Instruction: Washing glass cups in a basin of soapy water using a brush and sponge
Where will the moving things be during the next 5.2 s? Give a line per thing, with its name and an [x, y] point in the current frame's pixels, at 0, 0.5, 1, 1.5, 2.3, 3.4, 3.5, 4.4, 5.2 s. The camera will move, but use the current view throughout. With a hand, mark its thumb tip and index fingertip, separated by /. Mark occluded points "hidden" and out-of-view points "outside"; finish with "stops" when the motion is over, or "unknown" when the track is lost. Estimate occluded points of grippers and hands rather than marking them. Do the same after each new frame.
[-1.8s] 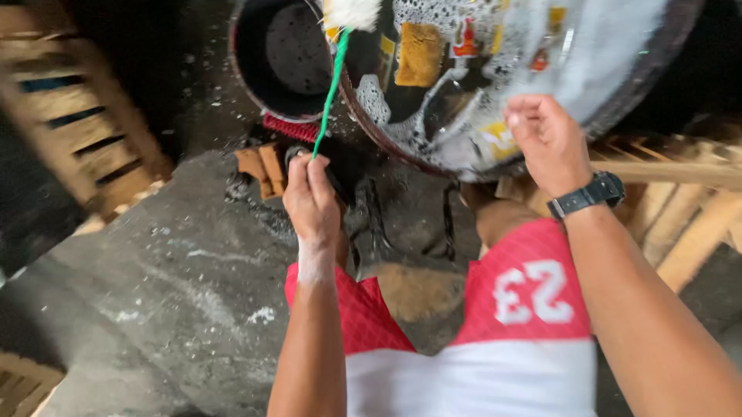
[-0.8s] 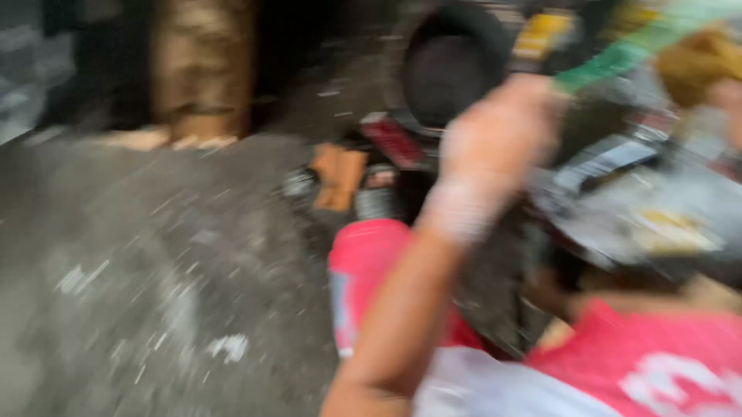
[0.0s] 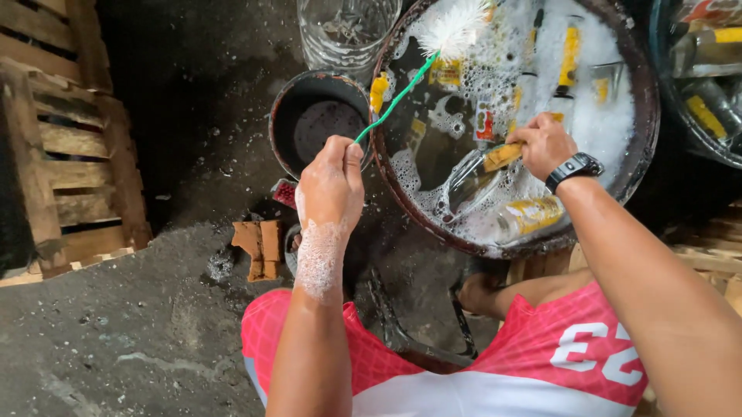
green-handled bottle brush: [412, 83] [421, 86] [414, 91] [439, 108] [465, 112] outside outside hidden [559, 189]
yellow and green sponge: [503, 156] [484, 174] [492, 169] [518, 149] hidden hidden hidden hidden hidden
clear tall glass cup: [473, 177] [473, 177] [468, 184] [489, 177] [546, 156] [665, 182] [685, 194] hidden [609, 207]
left hand: [353, 147]/[355, 157] [364, 141]/[365, 154] [354, 150]/[359, 159] [373, 161]/[374, 171] [394, 164]/[391, 173] [738, 310]/[718, 313] [735, 298]/[716, 282] [645, 216]/[629, 243] [518, 210]/[515, 226]
right hand: [526, 146]/[510, 145] [498, 158]/[534, 162] [465, 165]/[511, 175] [513, 143]/[532, 146] [571, 122]/[536, 114] [518, 177]/[621, 113] [526, 181]/[633, 115] [541, 198]/[672, 133] [501, 188]/[562, 109]

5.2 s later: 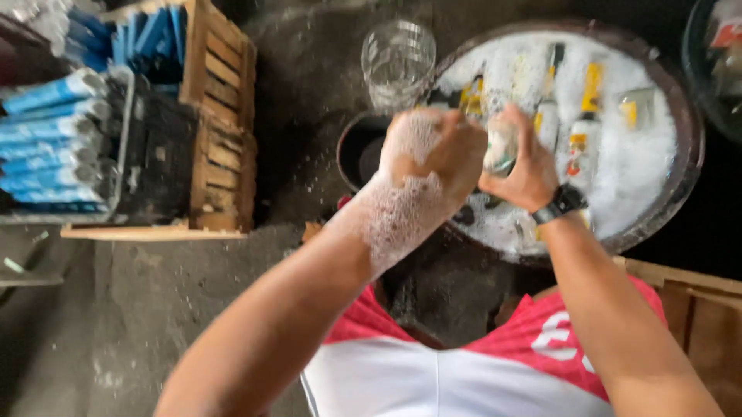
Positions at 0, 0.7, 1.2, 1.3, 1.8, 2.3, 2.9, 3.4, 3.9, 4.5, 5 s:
green-handled bottle brush: [496, 153] [485, 144] [464, 81] [451, 55] [451, 170] [457, 208] stops
yellow and green sponge: hidden hidden [504, 158] [495, 147] [500, 125] [521, 102] [520, 81] [468, 130] [438, 137] [491, 153] [539, 169]
clear tall glass cup: [499, 146] [491, 144] [526, 137] [527, 126] [515, 132] [527, 112] [533, 97] [481, 153] [469, 157] [508, 104] [538, 105]
left hand: [470, 173]/[469, 187] [459, 142]/[458, 168] [375, 136]/[382, 147] [374, 138]/[386, 145] [437, 202]/[438, 204] [551, 128]/[542, 53] [530, 99]/[514, 45] [430, 109]/[472, 94] [417, 125]/[457, 108] [534, 160]/[536, 98] [548, 119]/[543, 53]
right hand: [478, 171]/[506, 100] [484, 170]/[510, 104] [518, 129]/[575, 86] [540, 111]/[591, 87] [568, 137]/[527, 152] [563, 124]/[517, 131] [575, 147]/[542, 145] [653, 143]/[637, 96] [480, 221]/[488, 185] [699, 138]/[701, 115] [723, 129]/[701, 124]

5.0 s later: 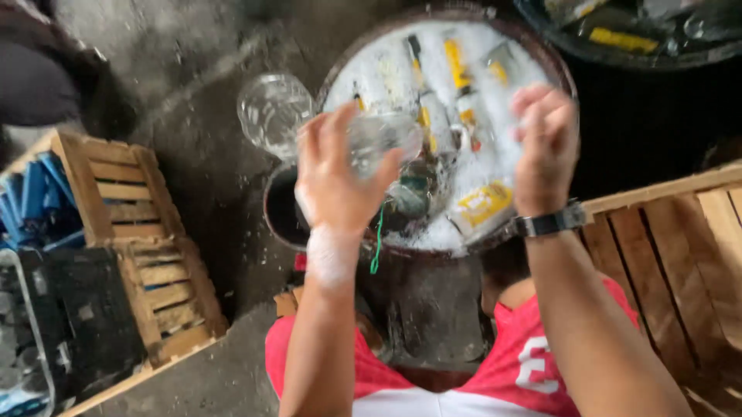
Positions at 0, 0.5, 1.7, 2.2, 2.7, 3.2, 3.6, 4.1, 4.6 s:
yellow and green sponge: [408, 197] [400, 197] [452, 173] [474, 151] [442, 171] stops
clear tall glass cup: [377, 141] [330, 185] [361, 198] [404, 190] [404, 160] [455, 147] [442, 165] [442, 165] [426, 135]
left hand: [396, 146]/[351, 101] [268, 198]/[287, 190] [320, 184]/[319, 185] [376, 179]/[367, 190] [370, 156]/[402, 160] [380, 180]/[377, 186] [408, 174]/[414, 180] [404, 167]/[411, 178] [416, 171]/[390, 140]
right hand: [536, 100]/[523, 97] [407, 212]/[402, 176] [450, 167]/[466, 162] [469, 139]/[485, 145] [458, 144]/[465, 138] [462, 147]/[453, 144] [436, 170]/[439, 163] [449, 153]/[447, 160] [436, 128]/[423, 141]

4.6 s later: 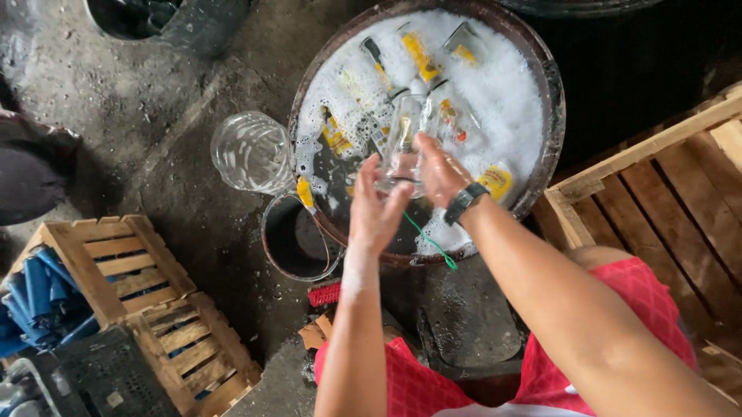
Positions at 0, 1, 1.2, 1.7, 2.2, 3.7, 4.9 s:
clear tall glass cup: [408, 141] [352, 151] [354, 151] [339, 189] [386, 130] [403, 130] [393, 125]
left hand: [407, 185]/[373, 158] [315, 189]/[308, 175] [326, 193]/[301, 172] [351, 210]/[293, 178] [339, 221]/[289, 188] [417, 221]/[405, 166] [395, 194]/[392, 171]
right hand: [418, 133]/[407, 148] [431, 92]/[423, 84] [425, 104]/[441, 55] [367, 193]/[345, 145] [400, 157]/[388, 110] [440, 114]/[387, 113] [422, 113]/[397, 104]

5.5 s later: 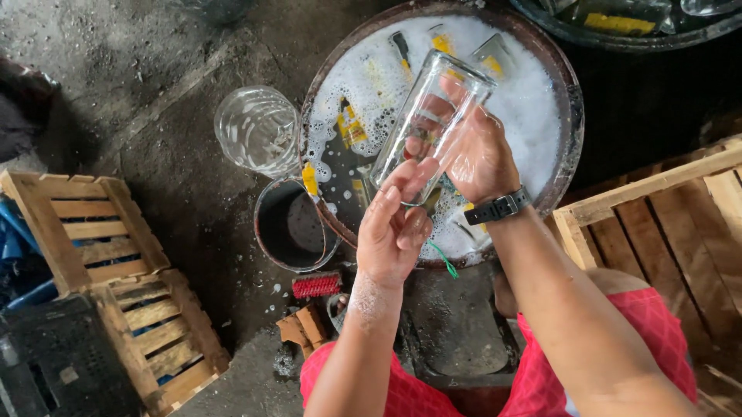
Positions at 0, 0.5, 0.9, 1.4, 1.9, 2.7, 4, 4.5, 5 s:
green-handled bottle brush: [431, 241] [431, 241] [431, 241] [431, 241] [431, 241] [431, 241] [405, 211] [389, 207] [460, 223]
clear tall glass cup: [431, 127] [430, 127] [429, 128] [423, 130] [425, 132] hidden [508, 110] [505, 109] [469, 116]
left hand: [399, 190]/[415, 165] [389, 190]/[404, 176] [401, 201]/[417, 181] [399, 204]/[415, 180] [410, 199]/[419, 179] [169, 252]/[170, 241] [417, 245]/[414, 244] [369, 257]/[369, 237] [411, 311]/[415, 285]
right hand: [477, 109]/[443, 83] [467, 124]/[446, 72] [478, 126]/[458, 68] [477, 117]/[459, 61] [479, 100]/[458, 82] unknown

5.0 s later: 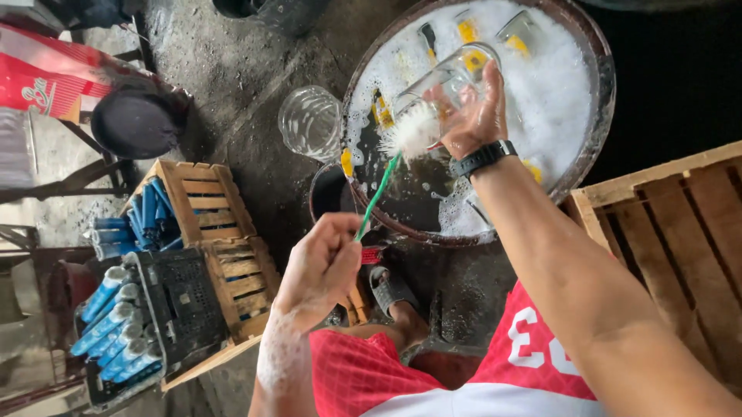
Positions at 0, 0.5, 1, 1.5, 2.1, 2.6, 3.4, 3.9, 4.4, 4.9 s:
green-handled bottle brush: [386, 180] [402, 153] [422, 141] [424, 139] [427, 130] [433, 150] [448, 164] [438, 139] [432, 146] [435, 192]
clear tall glass cup: [446, 95] [448, 96] [449, 95] [457, 88] [469, 80] [474, 80] [473, 84] [467, 92] [463, 93] [472, 88]
left hand: [352, 246]/[362, 230] [346, 209]/[349, 199] [367, 195]/[378, 186] [364, 205]/[372, 197] [392, 196]/[393, 175] [384, 217]/[394, 193] [380, 236]/[383, 234] [416, 194]/[401, 213] [388, 198]/[387, 224] [375, 278]/[383, 289]
right hand: [491, 60]/[473, 72] [492, 57]/[458, 71] [507, 53]/[446, 70] [504, 47]/[452, 59] [509, 46]/[452, 48] [516, 50]/[483, 58] [503, 50]/[442, 64] [494, 59]/[432, 79] [489, 55]/[438, 68] [507, 46]/[448, 66]

